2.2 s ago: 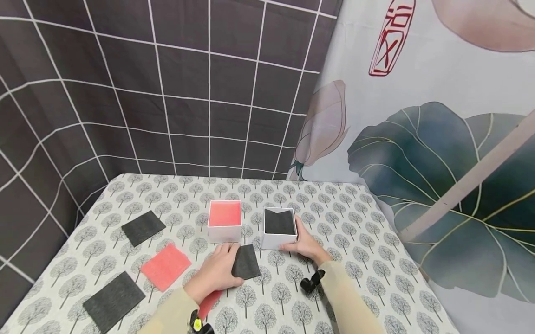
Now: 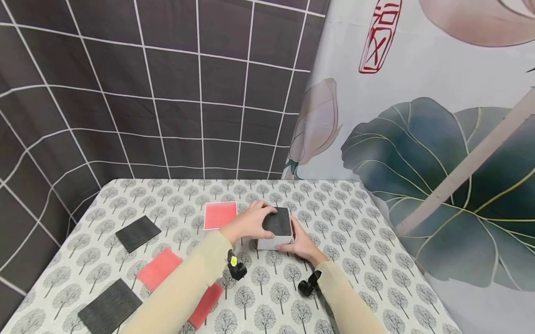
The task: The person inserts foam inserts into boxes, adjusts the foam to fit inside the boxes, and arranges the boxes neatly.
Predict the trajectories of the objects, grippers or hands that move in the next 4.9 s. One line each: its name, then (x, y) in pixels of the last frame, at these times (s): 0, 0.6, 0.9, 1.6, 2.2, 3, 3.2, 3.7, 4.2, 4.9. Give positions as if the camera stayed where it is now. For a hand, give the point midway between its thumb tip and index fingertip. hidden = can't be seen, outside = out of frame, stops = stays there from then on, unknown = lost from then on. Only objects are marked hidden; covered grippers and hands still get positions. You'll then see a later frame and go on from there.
left hand: (279, 224) (280, 226) (278, 228) (285, 227) (286, 229) (284, 233) (280, 235) (262, 241) (237, 251) (196, 259)

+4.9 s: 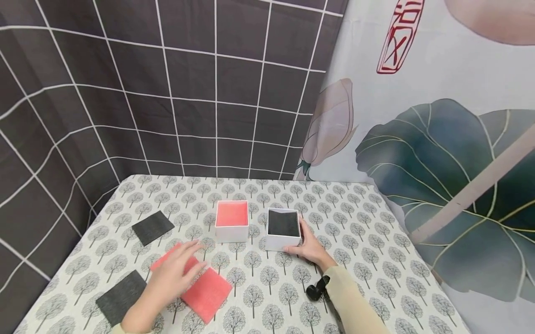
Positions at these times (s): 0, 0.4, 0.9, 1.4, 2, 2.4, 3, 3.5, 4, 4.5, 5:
black foam sheet: (122, 297) (122, 297) (122, 297) (138, 292) (137, 286) (138, 284) (155, 270) (177, 261) (198, 255) (217, 249) (237, 236)
left hand: (207, 256) (183, 255) (157, 272) (142, 292) (134, 290) (137, 288) (151, 273) (172, 264) (194, 256) (214, 249) (233, 238)

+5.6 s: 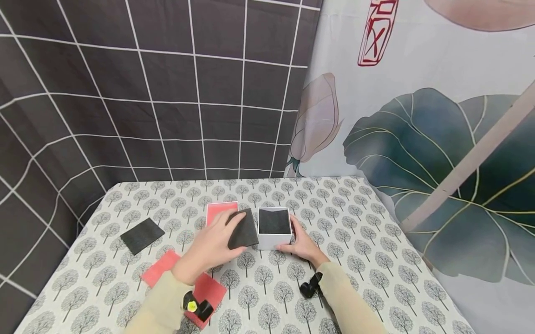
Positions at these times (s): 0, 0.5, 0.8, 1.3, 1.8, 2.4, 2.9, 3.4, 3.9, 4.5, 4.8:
black foam sheet: (242, 229) (261, 225) (268, 222) (276, 220) stops
left hand: (249, 231) (268, 226) (274, 223) (282, 222) (286, 223) (284, 222) (285, 220) (269, 210) (267, 215) (268, 219) (268, 220)

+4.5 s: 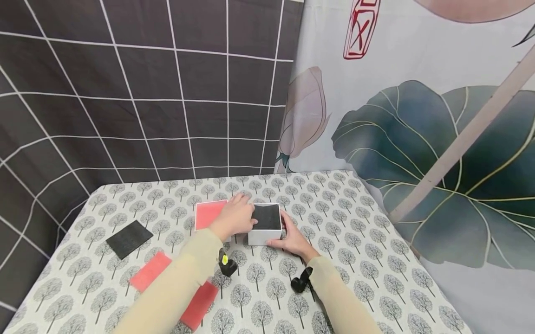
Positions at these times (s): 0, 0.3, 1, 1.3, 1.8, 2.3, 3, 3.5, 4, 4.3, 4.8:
left hand: (258, 217) (258, 218) (277, 216) (280, 217) (282, 219) (274, 217) (258, 228) (241, 242) (204, 248) (170, 248) (128, 241)

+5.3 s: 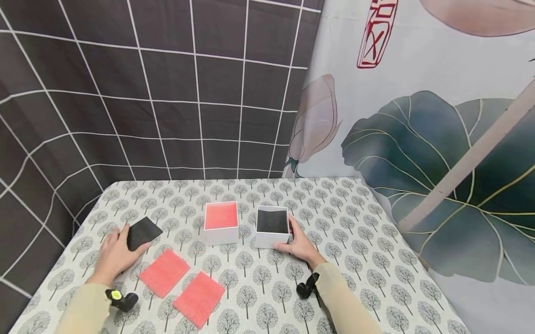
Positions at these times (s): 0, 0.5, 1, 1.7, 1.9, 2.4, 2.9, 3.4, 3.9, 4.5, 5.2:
black foam sheet: (141, 234) (143, 234) (144, 237) (159, 228) (166, 228) (181, 228) (202, 229) (223, 232) (242, 230) (260, 224) (269, 216)
left hand: (138, 234) (139, 237) (136, 245) (152, 236) (158, 235) (175, 231) (198, 233) (220, 235) (240, 233) (257, 227) (266, 216)

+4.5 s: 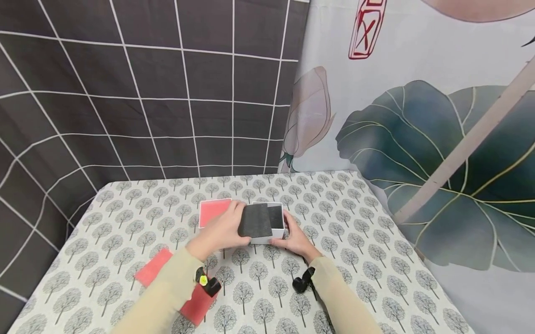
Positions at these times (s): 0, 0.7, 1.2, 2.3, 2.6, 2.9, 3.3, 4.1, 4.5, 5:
black foam sheet: (254, 221) (263, 212) (268, 214) stops
left hand: (252, 223) (260, 212) (265, 216) (267, 211) (258, 209) (261, 213) (263, 216) (265, 214) (256, 213) (228, 226)

